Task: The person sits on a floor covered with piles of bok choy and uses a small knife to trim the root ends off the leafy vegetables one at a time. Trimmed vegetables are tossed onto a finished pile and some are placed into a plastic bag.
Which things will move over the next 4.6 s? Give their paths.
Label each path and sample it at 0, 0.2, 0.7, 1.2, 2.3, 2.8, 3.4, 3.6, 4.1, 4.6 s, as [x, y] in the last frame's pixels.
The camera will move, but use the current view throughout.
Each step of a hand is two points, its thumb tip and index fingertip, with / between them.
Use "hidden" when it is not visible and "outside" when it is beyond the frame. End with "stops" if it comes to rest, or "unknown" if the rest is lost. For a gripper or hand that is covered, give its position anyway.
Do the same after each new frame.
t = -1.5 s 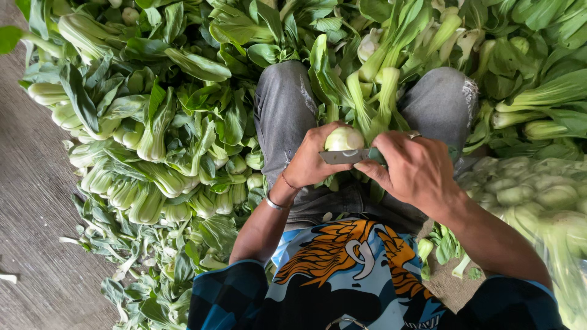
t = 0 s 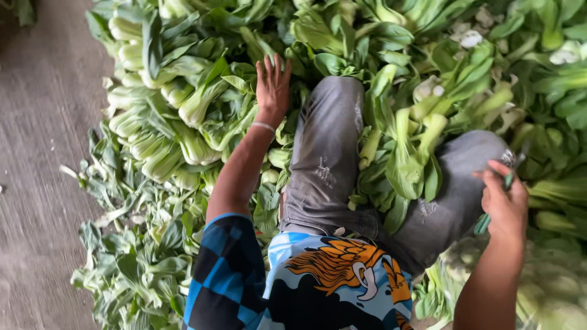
small knife with green handle: [507, 182] [512, 180] [458, 175] [445, 171] [414, 195] [410, 195] [482, 165] [486, 173] [444, 189] [471, 158]
large bok choy head: [260, 48] [255, 45] [285, 68] [404, 152] [391, 159] [395, 166] [374, 207] [376, 168] [407, 171] [375, 167]
left hand: [284, 82]/[290, 53] [268, 72]/[269, 46] [283, 90]/[260, 47] [386, 188]/[381, 133] [396, 188]/[391, 137] [392, 193]/[390, 140] [382, 212]/[384, 171] [390, 194]/[378, 142] [403, 211]/[395, 140] [377, 199]/[390, 159]
right hand: [494, 171]/[498, 161] [493, 174]/[496, 165] [439, 165]/[443, 149] [399, 172]/[429, 152] [413, 207]/[439, 192] [410, 209]/[431, 196] [468, 182]/[491, 177] [483, 186]/[501, 182] [403, 193]/[435, 161] [441, 160]/[445, 145]

